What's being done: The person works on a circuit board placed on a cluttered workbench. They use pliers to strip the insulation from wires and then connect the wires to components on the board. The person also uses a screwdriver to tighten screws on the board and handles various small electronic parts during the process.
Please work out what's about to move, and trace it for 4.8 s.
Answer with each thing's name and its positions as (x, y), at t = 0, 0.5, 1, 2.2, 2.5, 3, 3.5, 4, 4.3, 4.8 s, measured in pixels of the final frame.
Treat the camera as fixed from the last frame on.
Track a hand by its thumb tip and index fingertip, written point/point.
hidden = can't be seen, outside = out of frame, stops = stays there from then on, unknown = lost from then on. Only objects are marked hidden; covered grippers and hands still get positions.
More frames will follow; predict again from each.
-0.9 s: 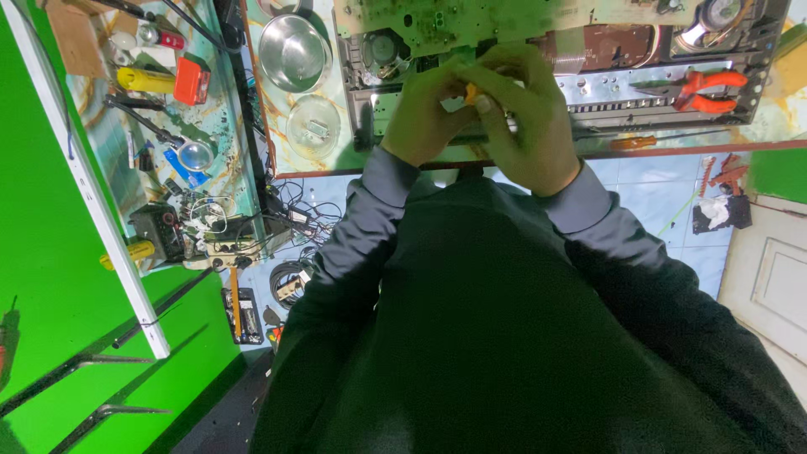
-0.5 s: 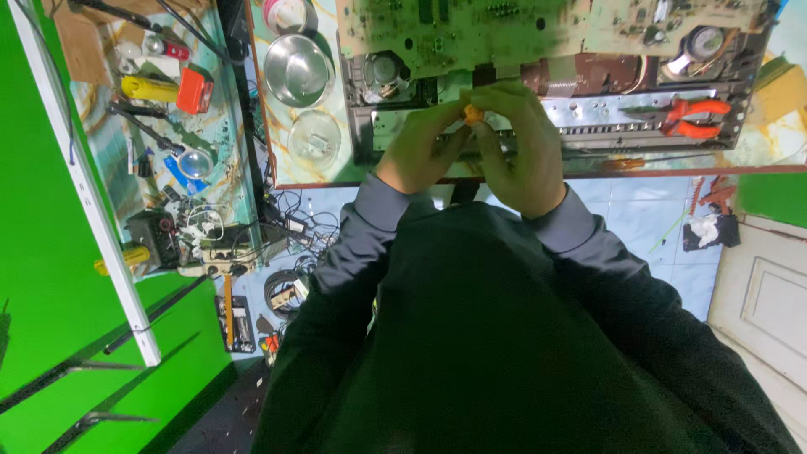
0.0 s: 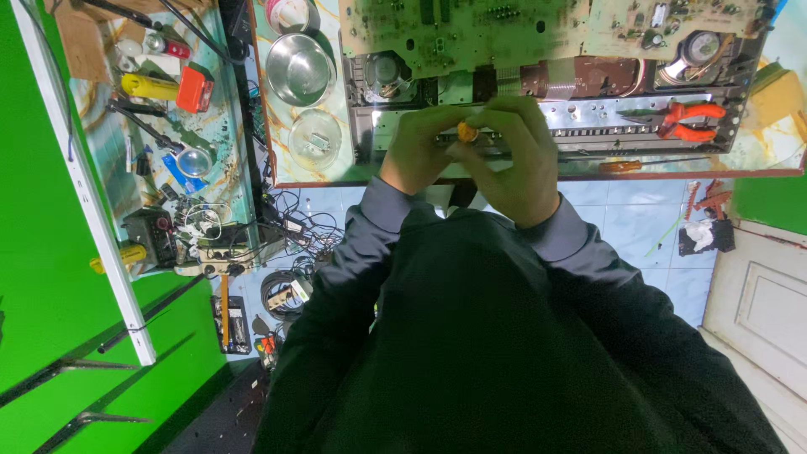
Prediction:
screwdriver with orange and black handle: (467, 131) (477, 126) (474, 110) (477, 112) (477, 110) (467, 117) (484, 115) (490, 107) (519, 88) (521, 92)
left hand: (468, 145)/(474, 111) (472, 140)/(481, 104) (476, 125)/(484, 96) (475, 126)/(470, 96) (473, 121)/(474, 95) (478, 128)/(479, 107) (477, 128)/(484, 104) (489, 124)/(487, 90) (451, 110)/(451, 86) (464, 139)/(455, 122)
right hand: (462, 143)/(477, 116) (472, 132)/(484, 99) (479, 110)/(475, 90) (459, 118)/(472, 94) (464, 118)/(479, 87) (466, 130)/(461, 104) (465, 134)/(477, 78) (470, 125)/(472, 125) (481, 117)/(476, 110) (483, 120)/(482, 113)

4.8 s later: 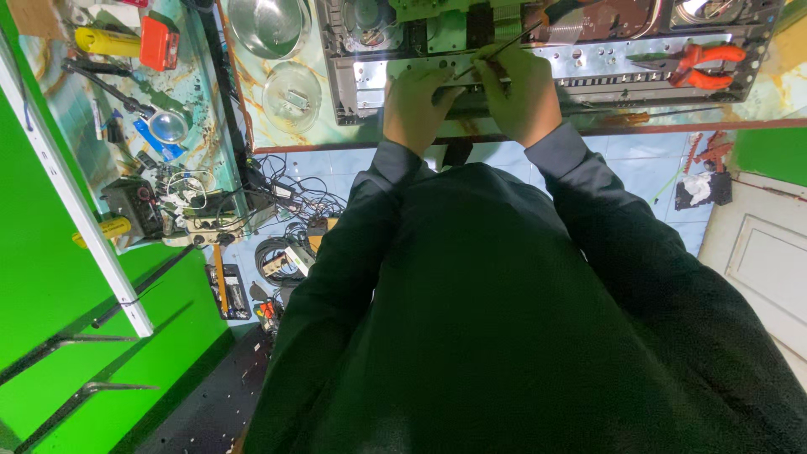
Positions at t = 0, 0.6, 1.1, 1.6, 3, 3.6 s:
screwdriver with orange and black handle: (526, 30) (510, 14) (475, 13) (445, 23) (407, 50) (402, 54)
left hand: (460, 90)/(449, 70) (469, 95)/(467, 87) (450, 63)/(465, 84) (438, 70)/(449, 102) (438, 97)/(431, 90) (429, 96)/(427, 86)
right hand: (482, 66)/(480, 58) (480, 64)/(483, 63) (456, 111)/(451, 105) (459, 137)/(457, 134) (459, 98)/(463, 81) (458, 101)/(459, 95)

